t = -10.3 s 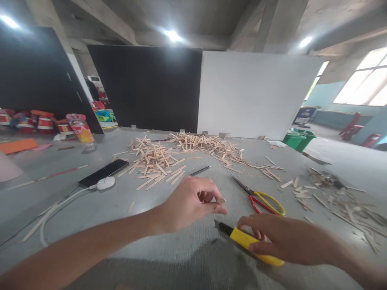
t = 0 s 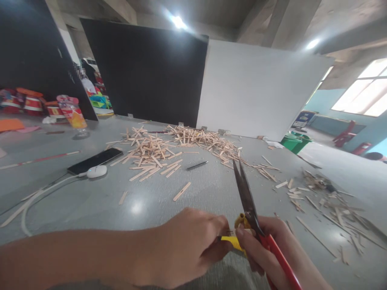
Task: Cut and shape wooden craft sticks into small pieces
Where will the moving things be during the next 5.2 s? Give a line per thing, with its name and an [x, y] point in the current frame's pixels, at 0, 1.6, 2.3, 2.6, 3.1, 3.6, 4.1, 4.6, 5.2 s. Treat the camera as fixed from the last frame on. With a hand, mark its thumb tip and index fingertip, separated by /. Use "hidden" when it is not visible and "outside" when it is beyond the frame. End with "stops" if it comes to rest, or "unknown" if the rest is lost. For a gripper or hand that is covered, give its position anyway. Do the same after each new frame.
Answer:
red and yellow scissors: [258, 230] [240, 245] [238, 247] [253, 229] [250, 228] [252, 227] [252, 228] [252, 229] [256, 229]
wooden craft stick: hidden hidden hidden [220, 227] [209, 161] [214, 171] [215, 171] [216, 176] [221, 178]
right hand: [231, 225]/[248, 254] [223, 250]/[242, 262] [218, 245]/[238, 261] [228, 221]/[244, 246] [233, 225]/[248, 247] [231, 224]/[260, 245] [232, 222]/[263, 242] [236, 223]/[266, 248] [236, 222]/[264, 245]

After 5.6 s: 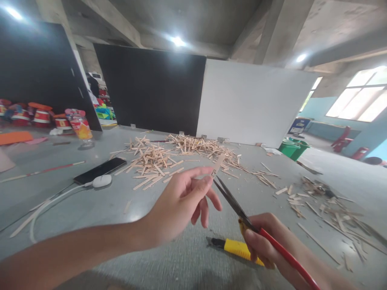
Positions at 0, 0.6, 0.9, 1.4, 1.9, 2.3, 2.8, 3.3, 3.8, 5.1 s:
wooden craft stick: [213, 173] [212, 175] [215, 178] [215, 178] [209, 186] [213, 191] [218, 183] [211, 180] [211, 164] [217, 173]
left hand: [216, 174]/[218, 175] [217, 176]/[216, 193] [220, 180]/[216, 198] [220, 180]/[216, 197] [218, 173]/[219, 194] [220, 175]/[225, 197] [227, 186]/[230, 179] [213, 189]/[210, 207] [209, 172]/[214, 169] [222, 180]/[222, 195]
right hand: [241, 229]/[244, 241] [241, 228]/[261, 250] [239, 227]/[268, 246] [240, 225]/[268, 244] [240, 228]/[264, 249] [239, 234]/[262, 251] [239, 227]/[265, 245] [240, 222]/[264, 241] [247, 227]/[248, 234] [239, 225]/[267, 241]

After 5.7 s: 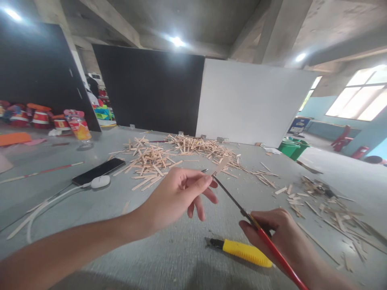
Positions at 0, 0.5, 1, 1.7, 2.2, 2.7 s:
red and yellow scissors: [255, 226] [256, 231] [260, 232] [257, 238] [256, 225] [256, 217]
wooden craft stick: [214, 175] [216, 178] [216, 178] [207, 173] [211, 182] [202, 173]
left hand: [217, 177]/[216, 195] [219, 178]/[217, 203] [220, 181]/[219, 204] [212, 176]/[211, 178] [215, 188]/[213, 184] [207, 176]/[205, 181]
right hand: [239, 221]/[266, 241] [237, 223]/[264, 251] [239, 231]/[258, 251] [252, 233]/[255, 262] unknown

